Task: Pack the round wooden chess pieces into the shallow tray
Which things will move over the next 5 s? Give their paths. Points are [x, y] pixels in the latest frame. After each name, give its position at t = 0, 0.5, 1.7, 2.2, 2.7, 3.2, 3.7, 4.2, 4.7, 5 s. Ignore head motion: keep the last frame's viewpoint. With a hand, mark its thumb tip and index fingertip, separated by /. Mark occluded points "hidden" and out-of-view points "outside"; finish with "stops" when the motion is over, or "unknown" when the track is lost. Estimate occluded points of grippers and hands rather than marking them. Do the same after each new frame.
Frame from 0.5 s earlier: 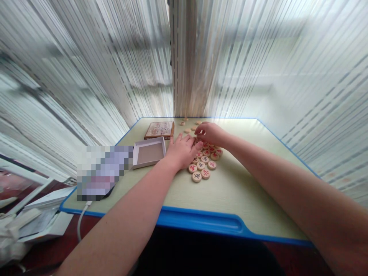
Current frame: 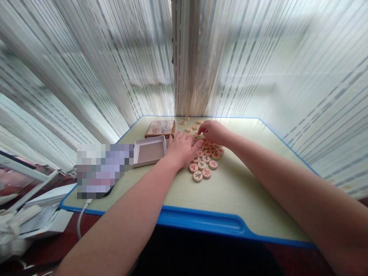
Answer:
left hand: [202, 140]/[194, 137] [200, 140]/[191, 137] [184, 144]/[189, 140] [184, 144]/[188, 139] [184, 145]/[187, 139] [186, 145]/[188, 141] [186, 144]/[191, 136] stops
right hand: [206, 132]/[197, 134] [197, 139]/[191, 137] [198, 137]/[190, 137] [197, 138]/[190, 140] [195, 135]/[189, 131] [196, 134]/[192, 133] [197, 132]/[195, 129] [193, 133]/[191, 131] [194, 134]/[193, 133] [194, 133]/[192, 134]

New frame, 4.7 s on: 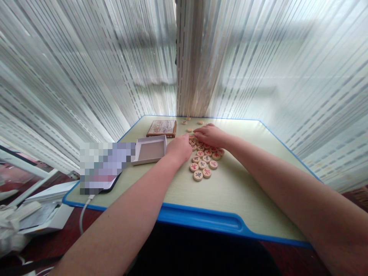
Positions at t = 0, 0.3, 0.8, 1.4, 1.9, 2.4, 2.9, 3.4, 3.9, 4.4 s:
right hand: [195, 134]/[194, 133] [195, 133]/[193, 134] [197, 135]/[193, 135] [193, 135]/[191, 138] [194, 133]/[193, 137] [200, 130]/[198, 130] [206, 130]/[200, 130] [201, 126]/[197, 123] [203, 124]/[200, 123] [204, 129]/[201, 126]

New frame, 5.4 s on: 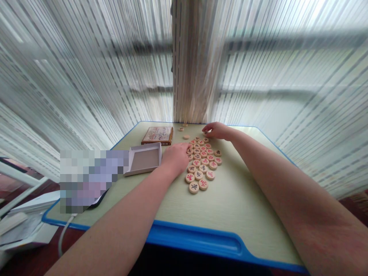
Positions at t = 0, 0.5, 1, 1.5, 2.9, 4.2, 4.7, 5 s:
round wooden chess piece: [185, 126] [185, 126] [185, 126] [185, 126] [185, 126] [186, 131] [187, 133] [185, 135]
left hand: [184, 152]/[191, 146] [184, 152]/[190, 146] [184, 152]/[190, 146] [182, 151]/[186, 146] [178, 151]/[180, 142] [181, 151]/[183, 144] stops
right hand: [206, 135]/[202, 131] [200, 137]/[199, 134] [192, 134]/[186, 133] [190, 139]/[186, 138] [194, 141]/[184, 142] [187, 133]/[185, 133] [188, 138]/[187, 138] [187, 139]/[184, 136]

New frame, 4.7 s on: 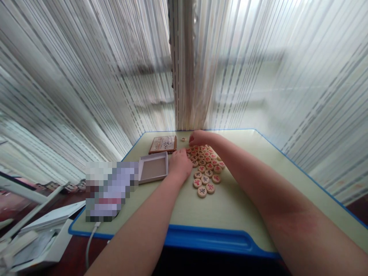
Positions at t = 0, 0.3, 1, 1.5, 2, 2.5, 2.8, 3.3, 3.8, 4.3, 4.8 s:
left hand: [185, 158]/[187, 151] [185, 158]/[187, 151] [185, 158]/[187, 151] [189, 152]/[189, 149] [194, 151]/[191, 150] [196, 154]/[199, 153] [194, 157]/[200, 155] [193, 157]/[198, 155] [193, 160]/[199, 158] [188, 159]/[194, 159] [191, 160]/[195, 157]

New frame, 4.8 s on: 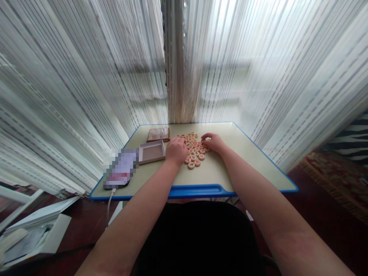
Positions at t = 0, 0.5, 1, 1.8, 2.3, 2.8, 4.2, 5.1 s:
shallow white tray: [152, 153] [152, 153] [154, 153] [166, 158] [168, 167] stops
round wooden chess piece with red character: hidden hidden hidden hidden hidden [196, 144] [165, 158] [162, 157]
left hand: [183, 145]/[186, 143] [180, 146]/[179, 143] [176, 145]/[175, 142] [165, 147]/[161, 145] [157, 147]/[158, 145] [158, 146]/[160, 148] [158, 154]/[163, 153] [157, 155]/[164, 153]
right hand: [203, 142]/[201, 139] [201, 139]/[201, 136] [203, 138]/[200, 137] [195, 144]/[195, 141] [195, 144]/[195, 142] [194, 142]/[196, 142] [167, 162]/[165, 160] [163, 160]/[163, 160]

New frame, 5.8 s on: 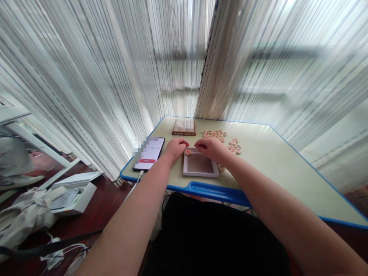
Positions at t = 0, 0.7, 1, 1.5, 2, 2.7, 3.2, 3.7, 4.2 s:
round wooden chess piece with red character: hidden [224, 141] [223, 140] [193, 156] [193, 157] [190, 157] stops
right hand: [198, 146]/[194, 147] [224, 140]/[222, 138] [223, 139]/[223, 137] [195, 155]/[193, 155] [193, 158]/[194, 155] [194, 157]/[193, 158] [193, 156]/[191, 157] [193, 154]/[188, 154] [194, 150]/[191, 149]

